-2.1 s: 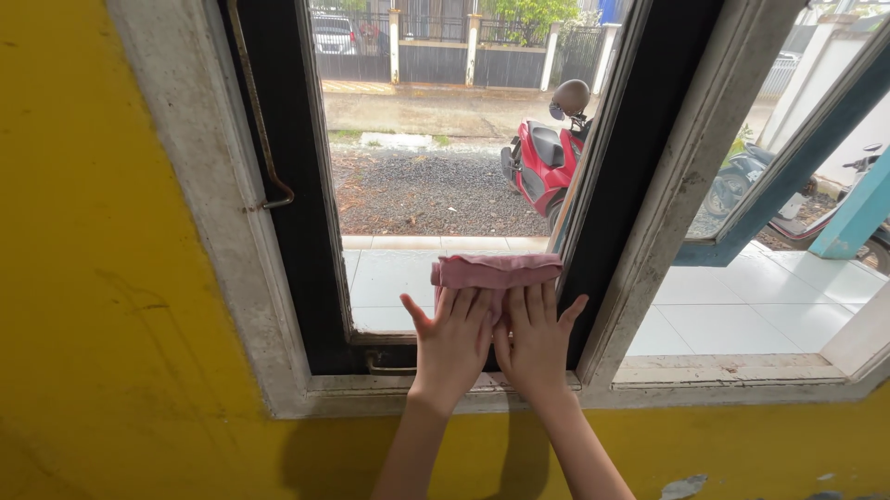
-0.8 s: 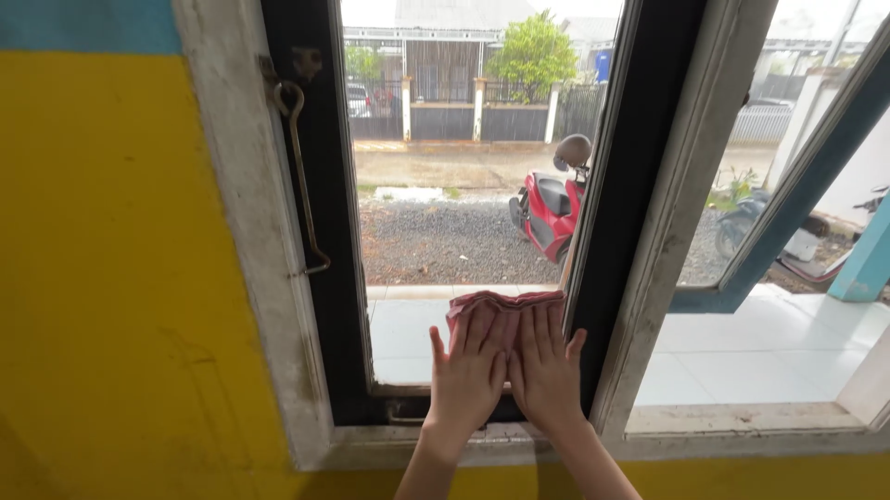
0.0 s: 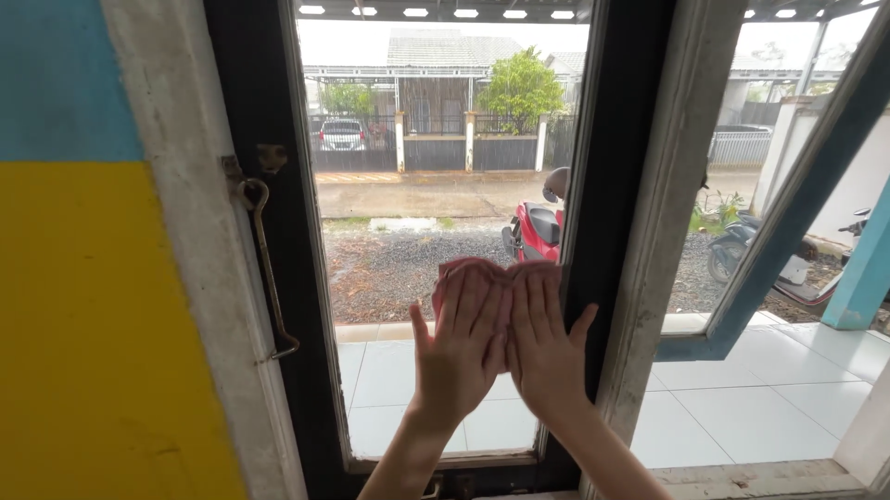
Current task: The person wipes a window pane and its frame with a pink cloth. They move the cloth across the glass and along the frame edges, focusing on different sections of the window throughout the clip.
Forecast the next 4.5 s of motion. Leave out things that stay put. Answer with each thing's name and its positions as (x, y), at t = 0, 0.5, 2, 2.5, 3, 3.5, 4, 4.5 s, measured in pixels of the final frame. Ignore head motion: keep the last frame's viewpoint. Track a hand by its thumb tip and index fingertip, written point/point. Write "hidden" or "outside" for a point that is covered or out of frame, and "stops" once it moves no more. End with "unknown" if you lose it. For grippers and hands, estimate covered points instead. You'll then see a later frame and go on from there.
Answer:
pink cloth: (501, 303) (501, 216) outside outside outside outside outside outside
left hand: (499, 329)/(499, 287) (501, 238)/(500, 192) outside outside outside outside outside outside
right hand: (509, 332)/(518, 286) (512, 249)/(524, 201) outside outside outside outside outside outside

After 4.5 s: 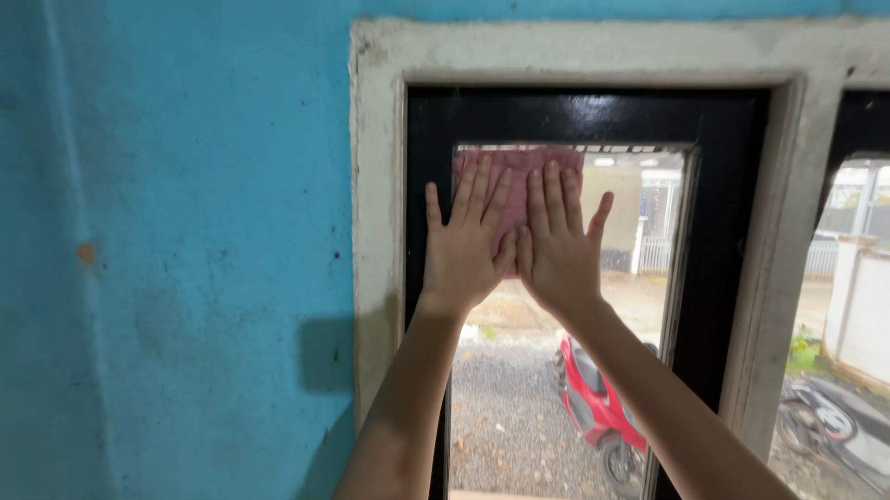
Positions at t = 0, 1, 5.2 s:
pink cloth: (517, 207) (538, 292) (484, 400)
left hand: (514, 232)/(512, 170) (526, 321)/(522, 270) (491, 429)/(491, 392)
right hand: (521, 225)/(532, 172) (534, 317)/(554, 270) (513, 439)/(497, 398)

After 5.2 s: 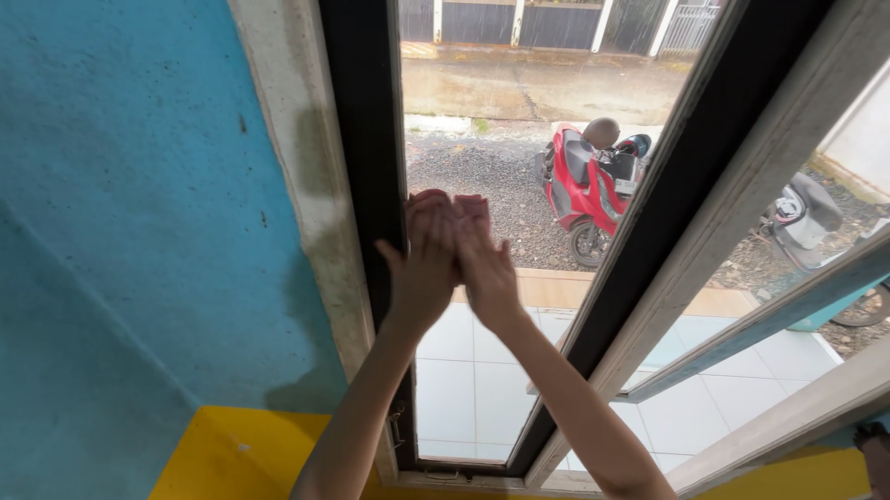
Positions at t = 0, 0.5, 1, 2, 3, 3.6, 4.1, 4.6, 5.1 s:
pink cloth: (449, 229) (560, 232) (450, 231) (456, 233) (441, 224) (569, 218) (438, 217) (563, 217) (563, 171)
left hand: (455, 254)/(457, 222) (537, 259)/(566, 227) (462, 251)/(454, 216) (450, 254)/(448, 222) (433, 247)/(435, 211) (565, 245)/(588, 207) (437, 244)/(444, 211) (567, 245)/(580, 208) (460, 180)/(449, 128)
right hand: (475, 262)/(461, 228) (551, 248)/(573, 216) (472, 255)/(462, 228) (457, 263)/(464, 221) (449, 255)/(441, 219) (575, 259)/(586, 222) (450, 255)/(443, 220) (570, 263)/(575, 231) (518, 187)/(563, 135)

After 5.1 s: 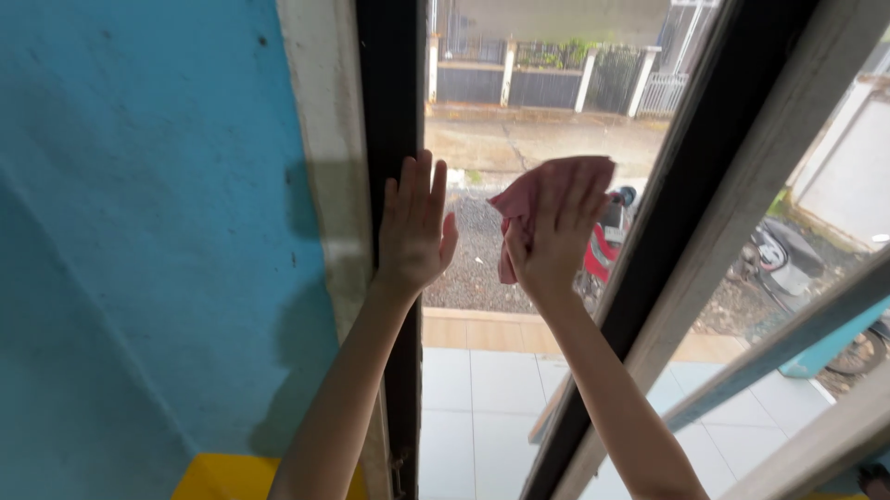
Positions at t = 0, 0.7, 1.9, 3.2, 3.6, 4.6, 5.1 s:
pink cloth: (549, 206) (578, 289) (530, 277) (548, 262) (561, 251) (578, 235) (601, 159)
left hand: (455, 212)/(446, 165) (449, 287)/(449, 256) (543, 321)/(550, 297) (575, 275)/(594, 247) (589, 266)/(606, 243) (614, 250)/(628, 218) (642, 182)/(652, 138)
right hand: (508, 219)/(549, 173) (572, 297)/(582, 262) (575, 306)/(561, 238) (634, 263)/(637, 226) (653, 268)/(658, 229) (676, 241)/(665, 194) (672, 246)/(659, 204)

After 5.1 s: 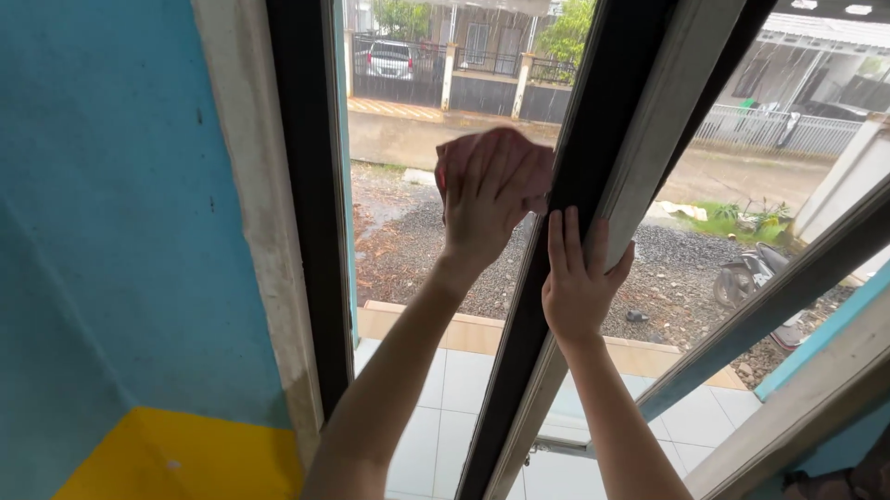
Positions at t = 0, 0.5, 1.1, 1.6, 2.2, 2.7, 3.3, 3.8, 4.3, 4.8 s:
pink cloth: (495, 172) (483, 245) (475, 266) (502, 226) (394, 203) (438, 198) (477, 253) (486, 180) (474, 157) (451, 216)
left hand: (532, 195)/(538, 156) (513, 261)/(522, 232) (496, 275)/(506, 254) (521, 240)/(533, 216) (426, 212)/(423, 184) (466, 230)/(451, 215) (502, 261)/(519, 249) (512, 194)/(522, 172) (508, 190)/(505, 153) (470, 215)/(475, 230)
right hand: (562, 256)/(551, 216) (551, 265)/(544, 226) (547, 269)/(542, 231) (556, 270)/(544, 234) (547, 268)/(532, 231) (549, 279)/(533, 245) (548, 282)/(532, 251) (551, 280)/(536, 248) stops

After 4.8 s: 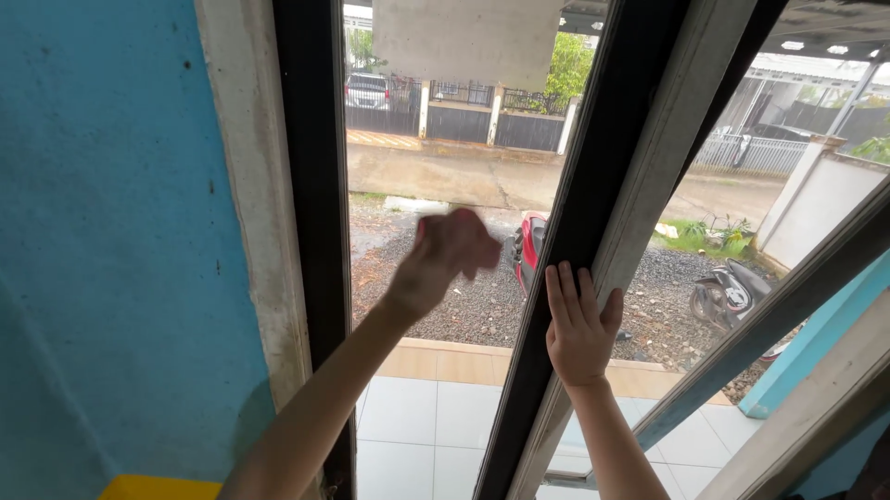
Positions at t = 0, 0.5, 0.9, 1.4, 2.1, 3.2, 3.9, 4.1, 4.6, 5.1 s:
pink cloth: (458, 243) (480, 286) (506, 247) (491, 216) (508, 227) (453, 223) (462, 255) (453, 225) (442, 204) (463, 228)
left hand: (477, 242)/(482, 257) (498, 289)/(511, 286) (520, 257)/(529, 241) (501, 239)/(525, 214) (521, 239)/(535, 218) (472, 237)/(481, 218) (482, 273)/(487, 253) (469, 241)/(479, 219) (462, 224)/(467, 200) (468, 230)/(477, 232)

